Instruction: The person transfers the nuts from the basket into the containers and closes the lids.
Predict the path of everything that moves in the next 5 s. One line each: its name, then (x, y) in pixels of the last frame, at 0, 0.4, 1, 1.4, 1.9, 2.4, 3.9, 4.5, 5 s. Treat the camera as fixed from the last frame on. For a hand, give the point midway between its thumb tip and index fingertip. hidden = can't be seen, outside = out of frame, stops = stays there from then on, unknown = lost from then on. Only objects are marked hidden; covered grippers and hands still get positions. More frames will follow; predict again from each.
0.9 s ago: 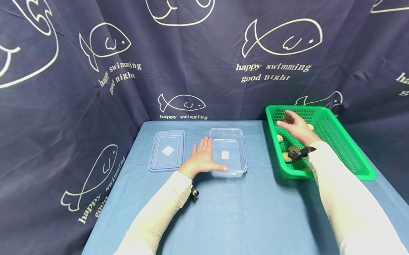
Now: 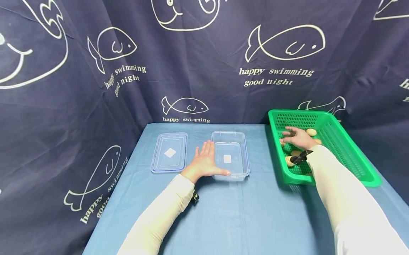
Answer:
pale yellow walnut: (282, 142) (282, 142) (282, 140) (282, 136) (282, 124) (273, 119) (233, 128) (227, 134) (224, 135)
right hand: (288, 133) (287, 136) (285, 138) (287, 131) (288, 119) (279, 113) (239, 124) (231, 130) (229, 131)

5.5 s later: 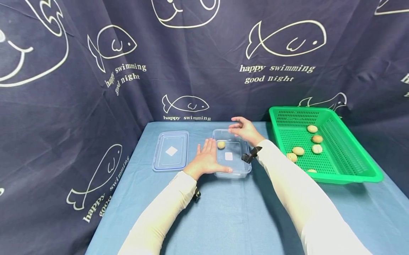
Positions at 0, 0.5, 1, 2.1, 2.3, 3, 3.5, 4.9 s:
light tan walnut: (312, 129) (312, 129) (312, 129) (312, 129) (312, 129) (312, 129) (309, 130) (292, 131)
right hand: (234, 124) (256, 111) (282, 109) (316, 113) (317, 115) (322, 119) (321, 121) (300, 125)

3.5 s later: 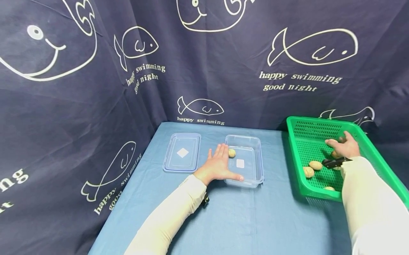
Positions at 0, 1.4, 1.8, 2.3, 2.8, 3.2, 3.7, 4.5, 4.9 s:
light tan walnut: (330, 142) (311, 143) (309, 143) (309, 141) (307, 135) (306, 130) (301, 127) (282, 128) (273, 131)
right hand: (344, 134) (320, 136) (317, 137) (316, 136) (315, 129) (314, 124) (309, 120) (291, 121) (280, 125)

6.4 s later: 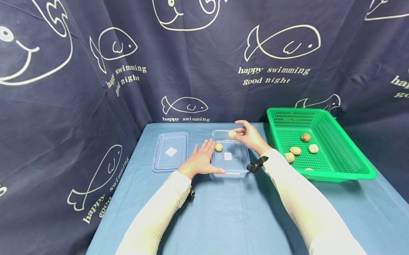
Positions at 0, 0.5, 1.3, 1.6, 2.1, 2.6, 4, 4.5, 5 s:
light tan walnut: (232, 134) (229, 135) (238, 155) stops
brown walnut: (305, 137) (305, 137) (305, 137) (305, 137) (305, 137) (305, 137) (305, 139) (305, 139) (302, 130)
right hand: (238, 129) (235, 131) (248, 122) (261, 119) (284, 117) (300, 116) (311, 132) (311, 133) (311, 123)

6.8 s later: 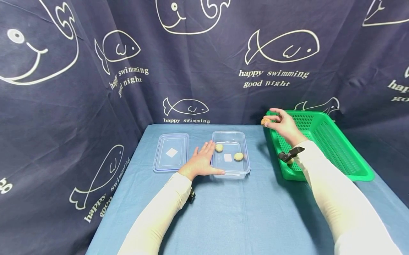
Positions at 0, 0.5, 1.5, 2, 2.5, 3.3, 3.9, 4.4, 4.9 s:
brown walnut: (265, 122) (257, 123) (242, 129) (225, 143) stops
right hand: (272, 115) (263, 117) (249, 123) (259, 119) (286, 118) (315, 124) (321, 132) (321, 138) (321, 140)

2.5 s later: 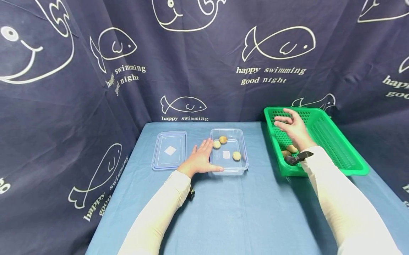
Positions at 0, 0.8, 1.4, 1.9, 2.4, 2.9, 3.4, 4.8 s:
whitish walnut: (309, 146) (309, 146) (309, 146) (309, 146) (309, 146) (309, 146) (308, 145) (291, 132)
right hand: (284, 115) (311, 121) (317, 128) (318, 134) (318, 137) (316, 140) (314, 140) (297, 125)

